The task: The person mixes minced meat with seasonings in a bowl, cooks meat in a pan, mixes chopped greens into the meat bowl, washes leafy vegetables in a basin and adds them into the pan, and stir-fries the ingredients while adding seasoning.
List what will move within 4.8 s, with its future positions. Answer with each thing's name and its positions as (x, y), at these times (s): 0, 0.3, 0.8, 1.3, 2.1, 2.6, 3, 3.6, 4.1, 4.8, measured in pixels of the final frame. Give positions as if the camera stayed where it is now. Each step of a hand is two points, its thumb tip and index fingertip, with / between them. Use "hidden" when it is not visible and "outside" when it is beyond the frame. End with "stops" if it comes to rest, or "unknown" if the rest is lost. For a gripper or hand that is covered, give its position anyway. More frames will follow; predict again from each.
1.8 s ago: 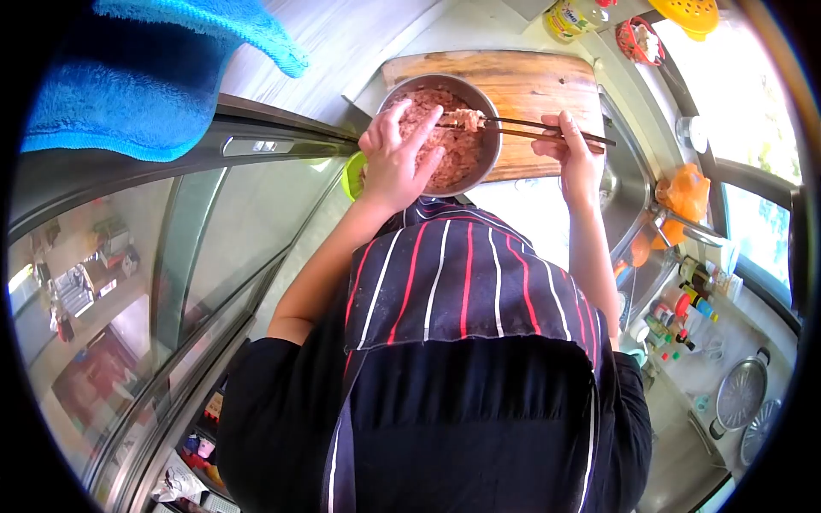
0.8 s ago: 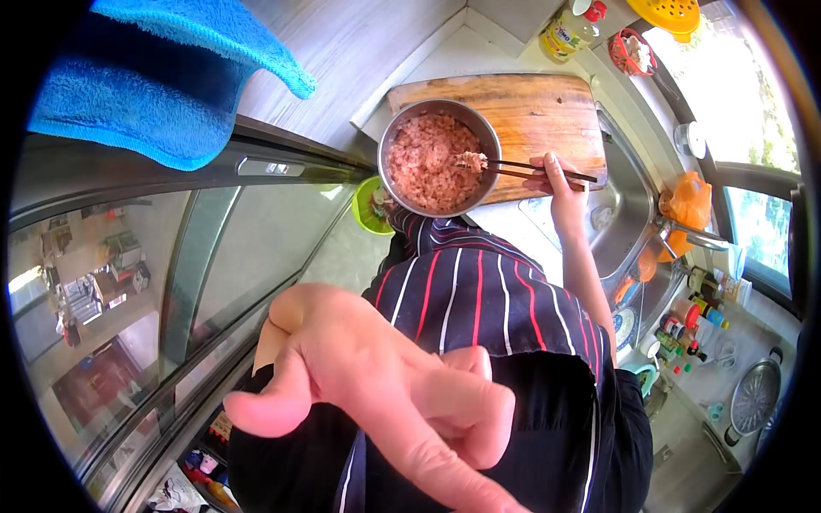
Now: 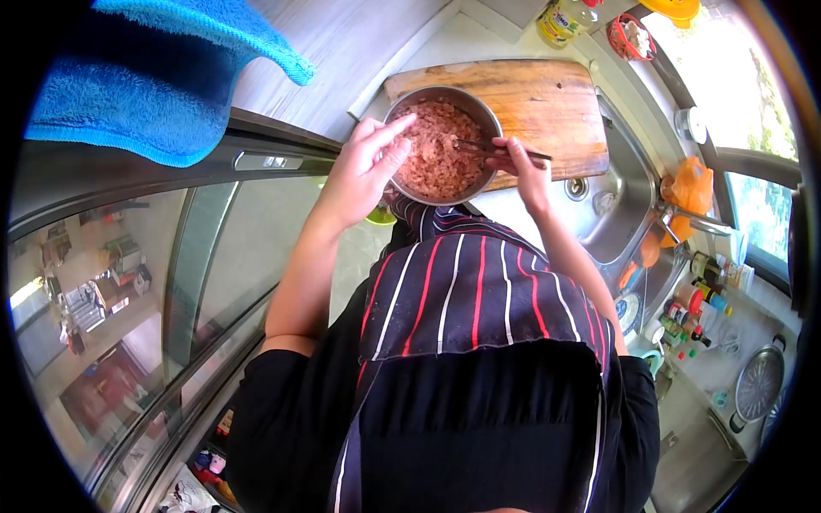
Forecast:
pair of dark chopsticks: (503, 151) (505, 148) (516, 153) (513, 156) (516, 161) (478, 186) (453, 167) (495, 142) (492, 131) (453, 165)
left hand: (408, 152)/(420, 124) (403, 170)/(420, 137) (421, 167)/(458, 137) (393, 364)/(490, 322) (386, 444)/(450, 482) (391, 136)/(373, 107) (386, 128)/(383, 114) stops
right hand: (515, 140)/(499, 142) (545, 145)/(528, 145) (546, 145)/(527, 146) (545, 147)/(527, 149) (534, 149)/(517, 154) (480, 183)/(473, 177) (447, 163)/(444, 155) (484, 147)/(477, 140) (482, 132)/(479, 128) (445, 143)/(452, 172)

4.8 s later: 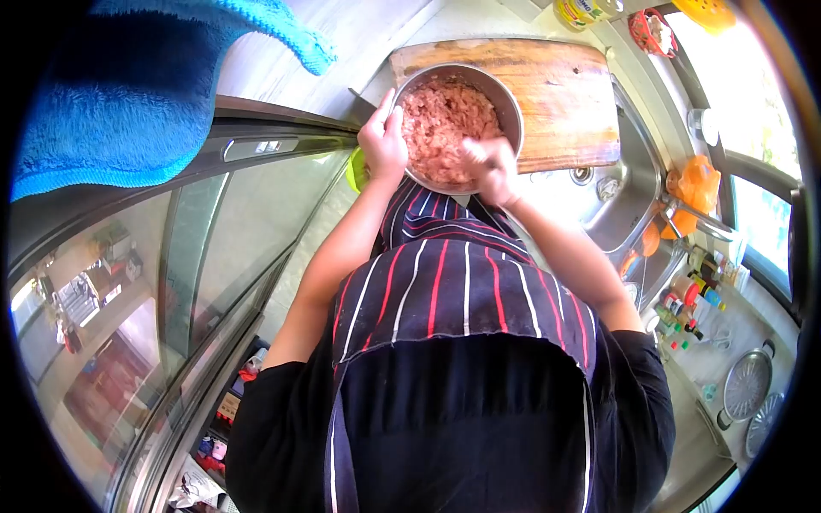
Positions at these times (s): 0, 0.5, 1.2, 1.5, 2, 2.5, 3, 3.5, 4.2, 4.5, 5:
pair of dark chopsticks: (472, 156) (436, 137) (472, 155) (493, 111) (449, 153) (461, 82) (501, 98) (548, 113) (553, 114) (553, 115) (543, 127)
left hand: (398, 108)/(391, 92) (397, 109)/(391, 95) (401, 104)/(396, 91) (401, 104)/(393, 90) (403, 103)/(395, 89) (398, 104)/(389, 91) (397, 103)/(389, 89) (428, 133)/(421, 99) (466, 160)/(464, 119) (457, 170)/(467, 119) outside
right hand: (465, 132)/(470, 163) (434, 124)/(436, 143) (467, 129)/(472, 149) (474, 89)/(473, 116) (446, 124)/(448, 145) (456, 72)/(452, 97) (496, 72)/(491, 107) (618, 89)/(607, 119) (620, 94)/(614, 118) (619, 94)/(612, 118) (606, 100)/(598, 126)

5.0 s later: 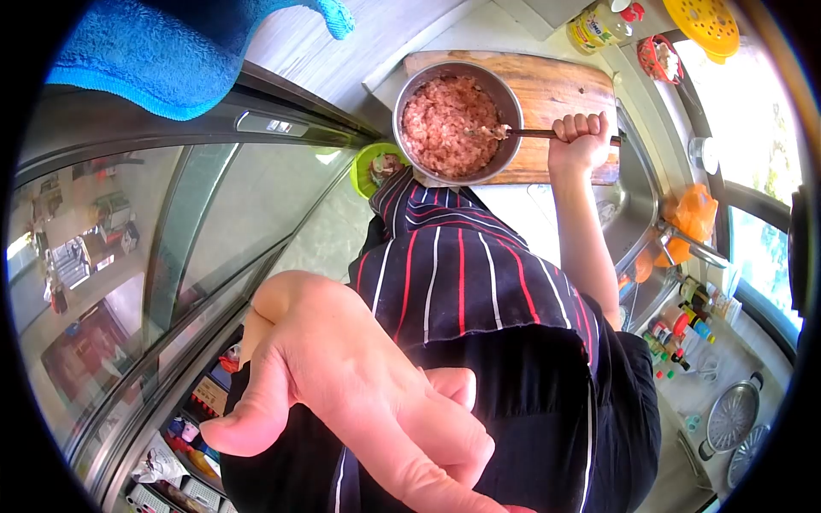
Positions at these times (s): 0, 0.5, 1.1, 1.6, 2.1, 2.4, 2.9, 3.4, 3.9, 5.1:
pair of dark chopsticks: (541, 133) (544, 134) (546, 133) (544, 136) (541, 141) (538, 140) (468, 104) (491, 73) (503, 124) (526, 108)
left hand: (171, 420)/outside (324, 350)/(514, 314) (463, 176)/(477, 133) (325, 212)/(513, 224) (164, 376)/outside (252, 314)/(468, 349) (405, 93)/(402, 84) (405, 93)/(401, 75) (409, 97)/(406, 78) (472, 179)/(464, 169)
right hand: (604, 113)/(593, 135) (608, 117)/(597, 136) (607, 117)/(599, 132) (606, 117)/(595, 134) (597, 120)/(585, 139) (569, 111)/(562, 138) (459, 87)/(462, 118) (473, 59)/(475, 91) (478, 102)/(477, 118) (627, 344)/(633, 339)

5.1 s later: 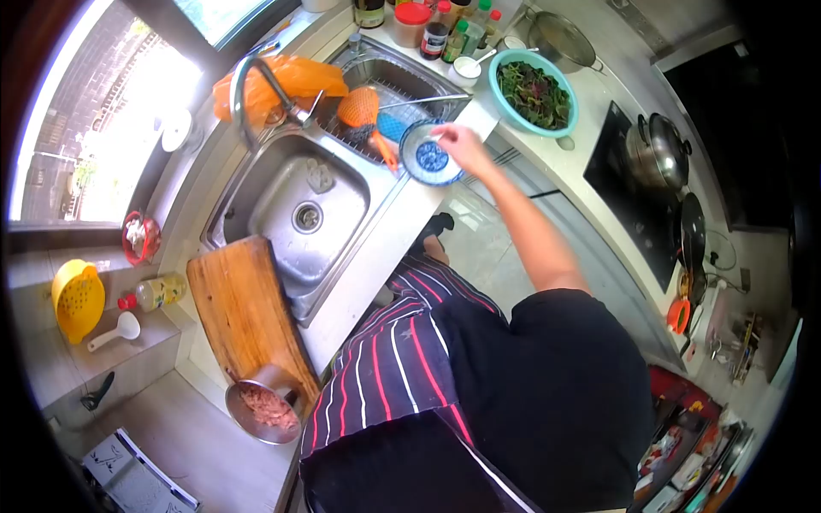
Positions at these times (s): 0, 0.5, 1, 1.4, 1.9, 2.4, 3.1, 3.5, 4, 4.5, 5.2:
small jar of white seasoning: (464, 72) (467, 63) (413, 81) (282, 259) (247, 431) (256, 452) (273, 477) (265, 469) (246, 417) (369, 202) (468, 62)
small white seasoning spoon: (480, 60) (420, 99) (350, 154) (296, 205) (243, 366) (243, 395) (215, 414) (225, 400) (248, 403) hidden hidden
left hand: (300, 408)/(299, 401) (369, 343)/(358, 340) (359, 165)/(376, 157) (257, 272)/(268, 232) (238, 431)/(237, 404) (251, 458)/(247, 432) (273, 483)/(263, 464) (265, 475)/(256, 457) (238, 415)/(242, 392) (337, 188)/(371, 171) (382, 175)/(387, 169)
right hand: (436, 145)/(429, 132) (467, 81)/(453, 59) (422, 110)/(384, 91) (294, 259)/(226, 246) (228, 419)/(234, 415) (223, 426)/(233, 430) (207, 444)/(213, 440) (215, 429)/(218, 424) (261, 427)/(228, 410) (394, 223)/(349, 204) (459, 78)/(453, 65)

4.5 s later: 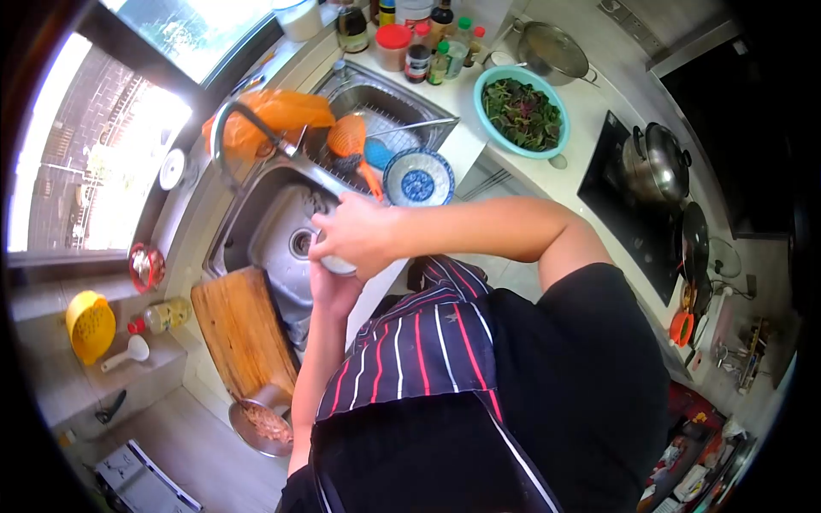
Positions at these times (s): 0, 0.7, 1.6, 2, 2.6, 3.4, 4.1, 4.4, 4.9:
small jar of white seasoning: (339, 254) (452, 84) (575, 130) hidden hidden hidden hidden hidden hidden
left hand: (311, 237)/(343, 219) (358, 218)/(365, 208) (572, 233)/(567, 222) (667, 283)/(663, 276) (676, 280)/(676, 262) (677, 276)/(677, 263) stops
right hand: (362, 272)/(319, 256) (443, 101)/(438, 87) (697, 298)/(707, 298) (700, 303)/(704, 293) (704, 303)/(707, 293) (707, 296)/(709, 287) (713, 310)/(714, 301) (705, 300)/(704, 297) (704, 293)/(706, 289)

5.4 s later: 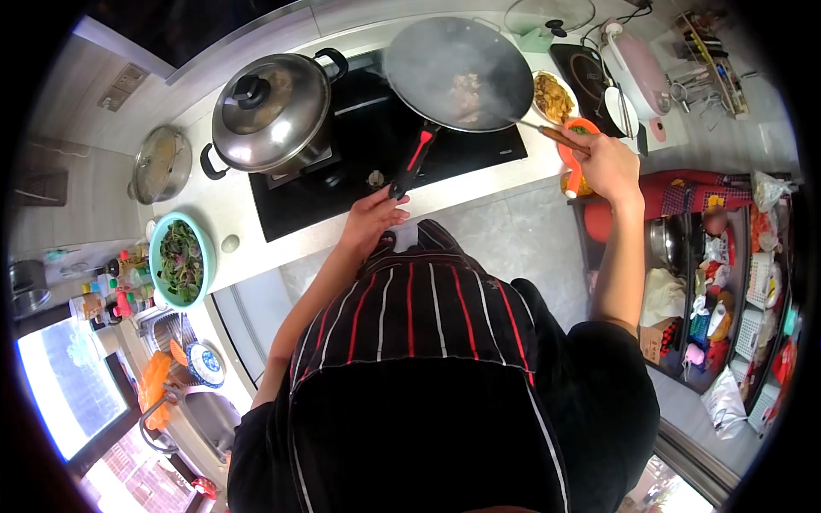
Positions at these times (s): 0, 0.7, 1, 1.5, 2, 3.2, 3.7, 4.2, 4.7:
wooden-handled spatula: (534, 127) (513, 86) (515, 84) (507, 87) (529, 104) (509, 95) (538, 116) (512, 89) (505, 93)
right hand: (574, 148)/(563, 131) (538, 114)/(533, 97) (538, 111)/(532, 96) (533, 108)/(526, 92) (553, 130)/(551, 117) (528, 123)/(529, 111) (581, 147)/(573, 128) (527, 111)/(527, 96) (532, 124)/(527, 108)

